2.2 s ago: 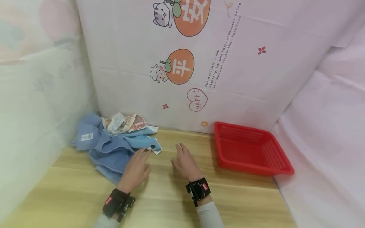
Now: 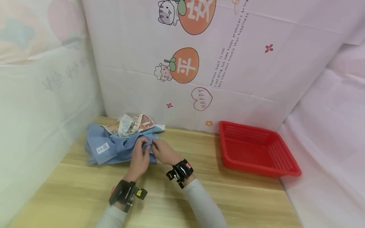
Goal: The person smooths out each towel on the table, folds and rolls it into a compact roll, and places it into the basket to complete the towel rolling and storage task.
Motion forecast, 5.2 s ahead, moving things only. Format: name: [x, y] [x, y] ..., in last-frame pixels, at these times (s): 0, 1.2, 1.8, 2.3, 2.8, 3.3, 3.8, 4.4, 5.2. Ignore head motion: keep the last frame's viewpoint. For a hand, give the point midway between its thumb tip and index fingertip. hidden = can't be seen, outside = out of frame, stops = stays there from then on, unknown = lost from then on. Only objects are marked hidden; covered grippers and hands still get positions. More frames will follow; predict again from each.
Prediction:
blue towel with white label: [119, 147] [164, 161] [166, 183] [164, 172] [159, 165] [158, 145] [151, 126] [149, 166] [149, 168]
left hand: [152, 144] [148, 147] [172, 157] [138, 151] [110, 152] [93, 117] [79, 104] [88, 182] [107, 146]
right hand: [155, 147] [214, 144] [176, 163] [202, 144] [216, 132] [230, 117] [244, 118] [219, 192] [203, 151]

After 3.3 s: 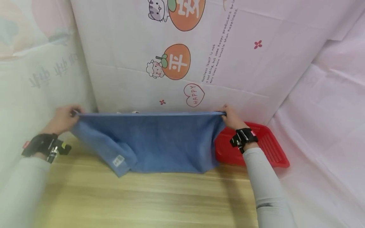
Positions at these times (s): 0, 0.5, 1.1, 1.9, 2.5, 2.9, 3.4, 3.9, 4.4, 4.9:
blue towel with white label: [151, 141] [143, 122] [142, 162] [143, 164] [137, 163] [142, 160] [141, 160] stops
left hand: [84, 115] [69, 102] [82, 180] [101, 144] [89, 121] [90, 119] [102, 138] [100, 138] [94, 155] [94, 170]
right hand: [222, 113] [234, 113] [211, 185] [196, 147] [197, 148] [197, 149] [200, 141] [197, 141] [191, 153] [195, 166]

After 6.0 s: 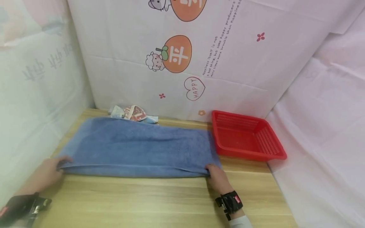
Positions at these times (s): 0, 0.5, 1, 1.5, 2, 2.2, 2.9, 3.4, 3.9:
blue towel with white label: [140, 151] [140, 150] [141, 151] [140, 144] [143, 138] [144, 140] [143, 141] stops
left hand: [70, 166] [61, 158] [56, 149] [69, 122] [77, 111] [84, 114] [96, 130] [95, 132] [94, 133]
right hand: [212, 174] [220, 173] [229, 169] [227, 142] [220, 132] [216, 129] [209, 149] [214, 153] [216, 157]

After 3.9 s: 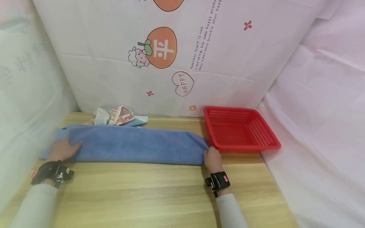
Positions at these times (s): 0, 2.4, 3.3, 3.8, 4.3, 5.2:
blue towel with white label: [131, 145] [125, 146] [153, 145] [160, 143] stops
left hand: [78, 139] [50, 134] [136, 121] [181, 143] [182, 159] [174, 158]
right hand: [210, 153] [192, 151] [182, 142] [184, 148] stops

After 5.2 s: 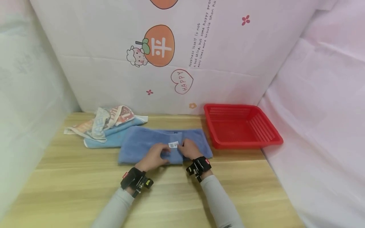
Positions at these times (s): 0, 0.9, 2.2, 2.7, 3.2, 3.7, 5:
blue towel with white label: [161, 143] [172, 144] [173, 145] [171, 144] [174, 155] [173, 145] [174, 140]
left hand: [174, 156] [152, 156] [161, 144] [162, 148] [179, 175] [182, 168] [174, 162]
right hand: [184, 146] [207, 130] [200, 142] [188, 143] [181, 143] [178, 143] [182, 166]

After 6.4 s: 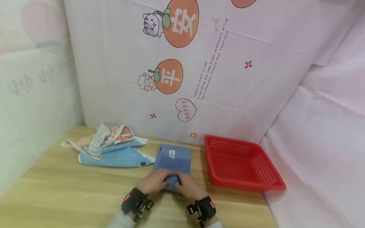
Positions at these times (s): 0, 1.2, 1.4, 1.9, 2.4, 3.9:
blue towel with white label: [172, 165] [172, 170] [167, 171] [172, 175] [170, 179] [173, 178]

